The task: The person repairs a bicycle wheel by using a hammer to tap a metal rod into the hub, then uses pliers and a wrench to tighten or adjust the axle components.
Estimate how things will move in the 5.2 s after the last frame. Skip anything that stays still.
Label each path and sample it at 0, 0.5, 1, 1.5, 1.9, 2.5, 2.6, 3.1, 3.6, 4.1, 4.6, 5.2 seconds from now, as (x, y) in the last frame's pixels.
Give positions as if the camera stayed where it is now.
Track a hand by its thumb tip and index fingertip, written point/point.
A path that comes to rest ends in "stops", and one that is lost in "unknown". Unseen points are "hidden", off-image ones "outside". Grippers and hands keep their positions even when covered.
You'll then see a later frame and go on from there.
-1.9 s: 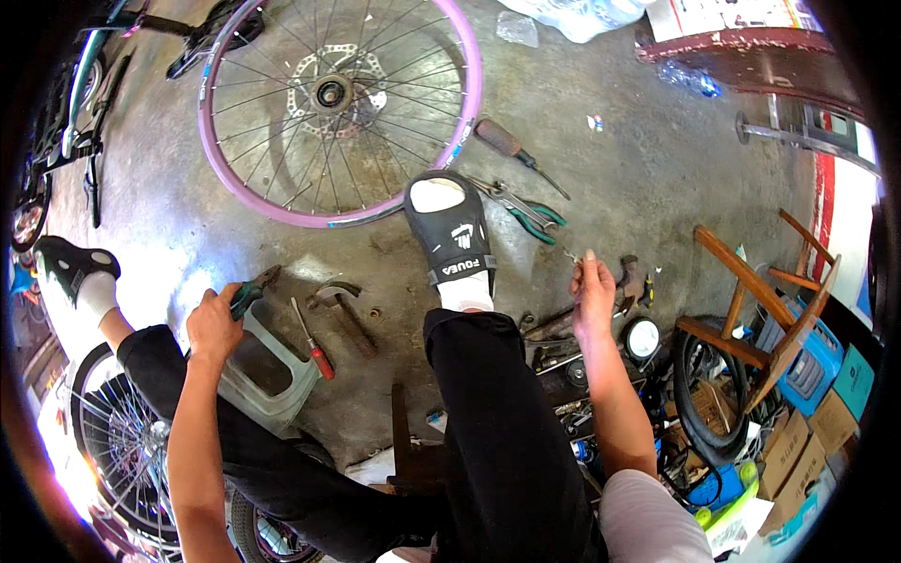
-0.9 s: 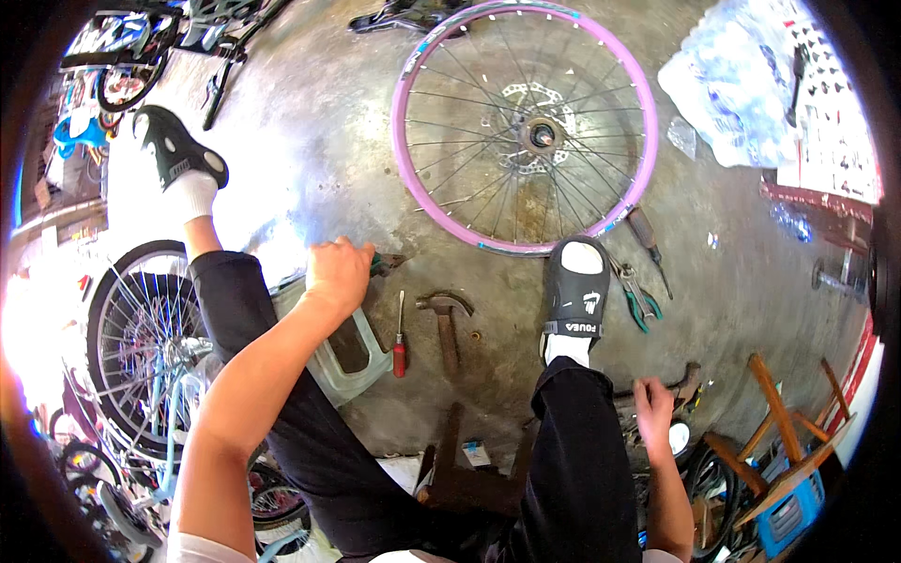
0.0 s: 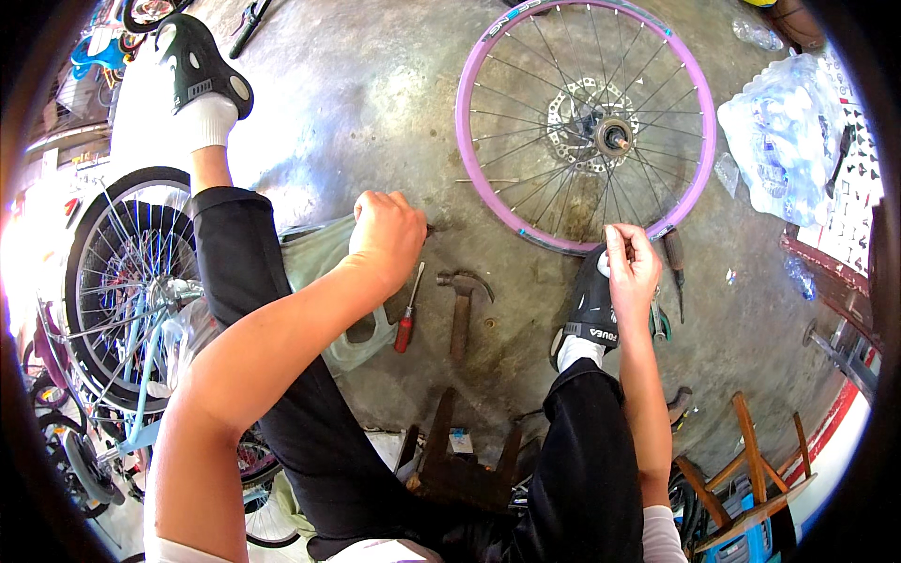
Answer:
green-handled combination pliers: (429, 229) (431, 230) (410, 217) (439, 238) (438, 239) (436, 241) (441, 238) (437, 234) (435, 238) (443, 234) (437, 241) (434, 240)
green-handled needle-nose pliers: (659, 321) (659, 321) (659, 321) (651, 306) (649, 309) (648, 308) (654, 311) (638, 325) (626, 364) (639, 372) (632, 376) (616, 364)
small silver open-end wrench: (658, 293) (658, 293) (658, 293) (658, 293) (658, 293) (658, 293) (667, 307) (644, 335) stops
left hand: (396, 236)/(394, 226) (397, 232)/(397, 222) (406, 251)/(387, 216) (417, 283)/(411, 237) (412, 283)/(409, 233) (422, 272)/(409, 230) (429, 266)/(414, 226) (426, 265)/(413, 231) (427, 265)/(414, 233) (428, 252)/(409, 230) (418, 284)/(400, 258) (415, 281)/(404, 257)
right hand: (609, 231)/(608, 234) (605, 241)/(605, 242) (659, 309)/(662, 307) (646, 317)/(666, 299) (645, 325)/(663, 304) (647, 330)/(663, 307) (647, 333)/(658, 313) (635, 342)/(629, 322) (628, 386)/(631, 359) (639, 396)/(654, 362) (628, 401)/(635, 370) (609, 386)/(622, 354)

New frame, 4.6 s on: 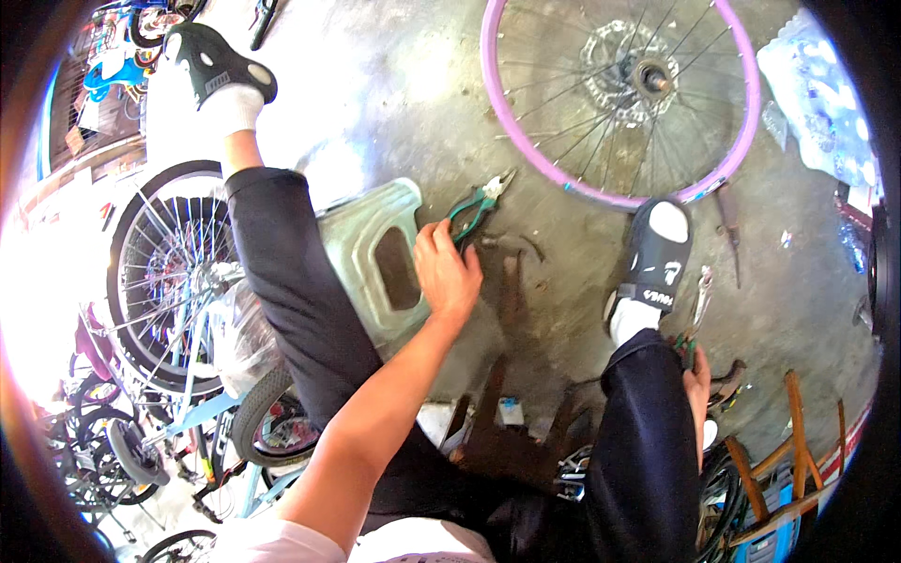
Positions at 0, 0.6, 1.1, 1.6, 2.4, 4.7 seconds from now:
green-handled combination pliers: (479, 205) (476, 205) (469, 207) (461, 201) (457, 199) (482, 197)
green-handled needle-nose pliers: (684, 348) (669, 334) (662, 325) stops
small silver open-end wrench: (701, 298) (701, 298) (701, 298) (701, 298) (701, 298) (607, 120)
left hand: (461, 251)/(441, 224) (459, 248)/(446, 225) (459, 247)/(444, 222) (449, 242)/(433, 218) (445, 239)/(430, 211) (461, 242)/(449, 210)
right hand: (679, 375)/(688, 341) (661, 358)/(674, 324) (663, 362)/(680, 330) (635, 384)/(643, 368) (624, 389)/(613, 393) (617, 109)/(611, 109)

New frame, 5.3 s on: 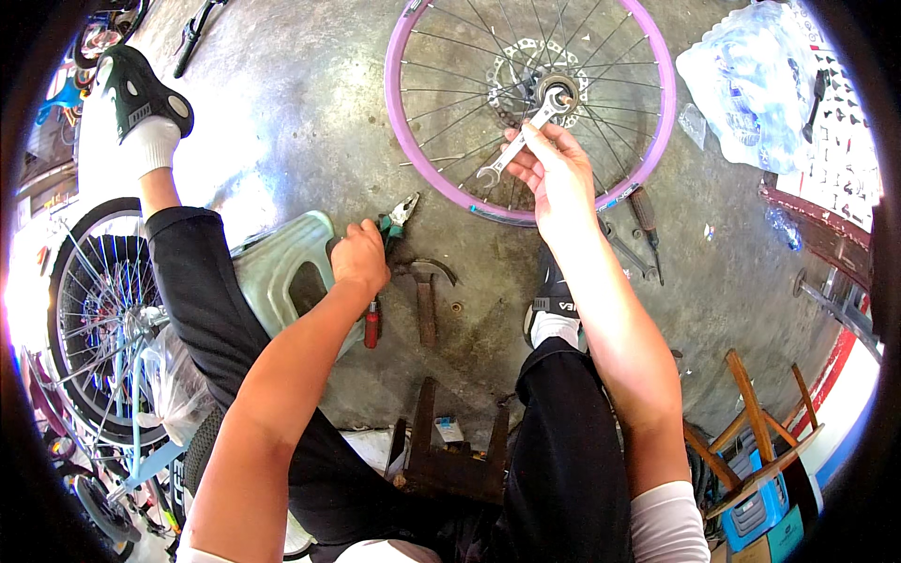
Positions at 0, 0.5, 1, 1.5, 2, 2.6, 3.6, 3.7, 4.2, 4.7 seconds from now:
green-handled combination pliers: (394, 222) (385, 220) (368, 220) (363, 213) (362, 213) (363, 213) (365, 214) (365, 213) (366, 212) (382, 219)
small silver open-end wrench: (521, 138) (646, 275) (609, 386) (626, 337) stops
left hand: (377, 266)/(362, 237) (369, 264)/(359, 231) (357, 263)/(345, 225) (354, 259)/(342, 221) (353, 259)/(341, 217) (354, 260)/(341, 218) (353, 260)/(342, 220) (354, 259)/(343, 219) (355, 260)/(344, 220) (364, 267)/(350, 228)
right hand: (531, 125)/(525, 125) (637, 280)/(637, 275) (599, 385)/(599, 382) (620, 372)/(623, 365) (535, 482)/(533, 483) (575, 456)/(578, 455) (559, 450)/(577, 457) (568, 450)/(576, 456) (568, 455)/(569, 457) (628, 418)/(623, 419)

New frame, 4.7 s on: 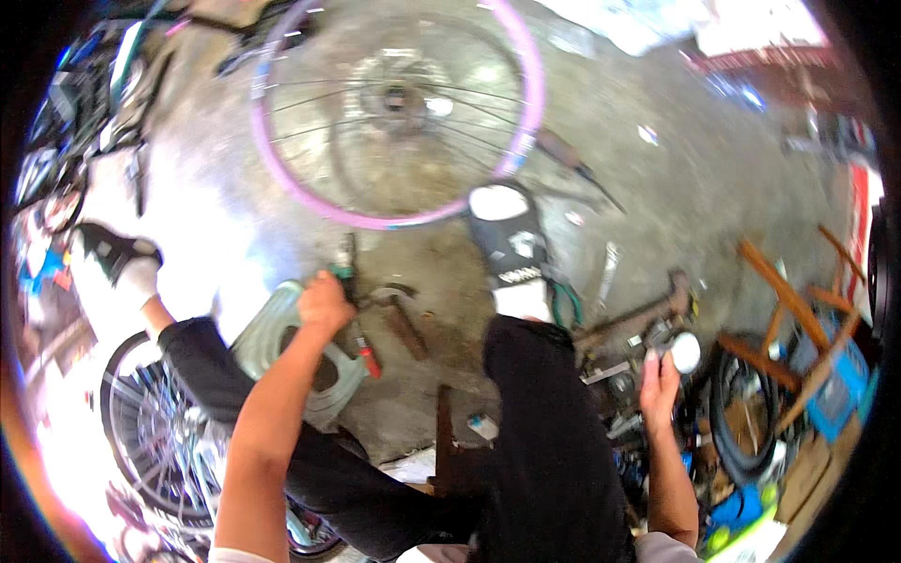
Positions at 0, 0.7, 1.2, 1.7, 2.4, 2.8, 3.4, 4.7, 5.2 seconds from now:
purple bicycle wheel: (397, 96) (397, 96) (397, 96) (397, 96) (397, 96) (396, 97) (357, 142) (458, 269) (463, 264)
green-handled combination pliers: (343, 266) (356, 263) (357, 261) (357, 260) (343, 271) (260, 187) (235, 182) (383, 379) (398, 302)
long steel wrench: (657, 342) (444, 131) (446, 93) (454, 100) (514, 129) (534, 155) (698, 98) (493, 318) (519, 318)
left hand: (346, 312)/(321, 285) (359, 305)/(333, 285) (360, 305)/(335, 285) (360, 305)/(335, 285) (358, 287)/(359, 299) (291, 179)/(291, 175) (284, 239)/(254, 213) (411, 408)/(406, 396) (420, 341)/(402, 325)
right hand: (645, 356)/(641, 358) (464, 152)/(465, 169) (457, 85)/(493, 88) (462, 97)/(488, 111) (499, 144)/(518, 154) (525, 163)/(540, 183) (665, 107)/(685, 144) (446, 355)/(509, 312) (457, 361)/(517, 314)

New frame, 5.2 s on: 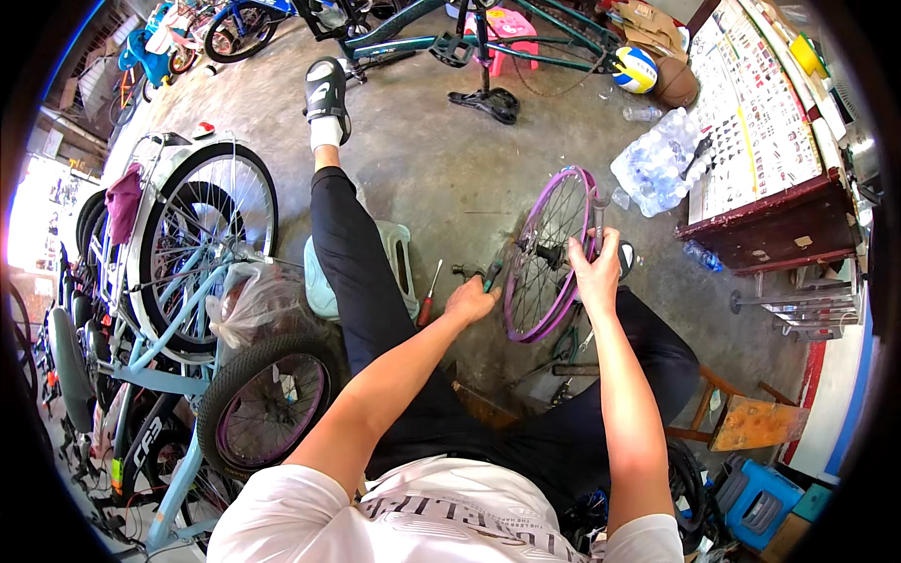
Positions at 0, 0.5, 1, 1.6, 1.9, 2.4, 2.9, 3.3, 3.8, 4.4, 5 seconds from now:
purple bicycle wheel: (549, 253) (543, 251) (542, 247) (537, 256) (518, 248) stops
long steel wrench: (598, 228) (588, 220) (588, 212) (584, 296) (547, 287) (542, 278) (540, 277) (541, 272) (536, 283) (538, 281) (544, 302)
left hand: (497, 291)/(480, 288) (507, 299)/(489, 275) (501, 293)/(488, 262) (492, 292)/(487, 267) (487, 290)/(486, 269) (485, 287)/(485, 270) (487, 289)/(487, 271) (486, 289)/(486, 272) (489, 289)/(481, 272) (495, 291)/(486, 272) (498, 288)/(490, 277)
right hand: (571, 241)/(594, 235) (557, 238)/(579, 232) (555, 226)/(576, 222) (575, 292)/(570, 300) (543, 297)/(544, 302) (537, 290)/(541, 286) (537, 292)/(541, 278) (540, 289)/(544, 270) (532, 297)/(543, 279) (534, 295)/(545, 279) (525, 343)/(527, 321)

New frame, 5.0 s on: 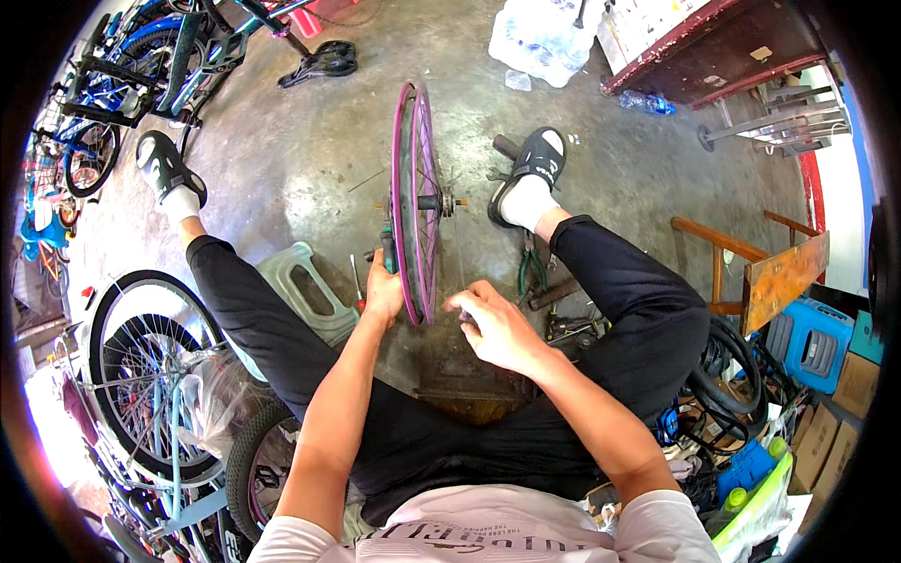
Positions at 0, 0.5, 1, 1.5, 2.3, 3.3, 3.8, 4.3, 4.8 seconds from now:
purple bicycle wheel: (417, 203) (419, 199) (416, 211) (414, 206) (410, 199) (415, 193) (437, 181) (421, 184) (391, 195)
green-handled combination pliers: (389, 245) (390, 245) (386, 254) (385, 250) (384, 244) (390, 234) (405, 232) (390, 233) (392, 249)
long steel wrench: (460, 263) (464, 150) (459, 180) (456, 236) (459, 125) (459, 231) (476, 208) (449, 130) (448, 168)
left hand: (414, 261)/(403, 250) (402, 269)/(398, 249) (412, 280)/(397, 260) (410, 272)/(403, 259) (406, 265)/(398, 252) (406, 244)/(409, 246) (417, 258)/(409, 245) (404, 258)/(399, 243) (402, 267)/(400, 240)
right hand: (462, 322)/(450, 298) (459, 136)/(459, 114) (454, 134)/(449, 134) (462, 238)/(455, 258) (447, 89)/(450, 76) (468, 242)/(461, 272) (483, 259)/(487, 230) (435, 104)/(456, 106) (440, 116)/(443, 137)

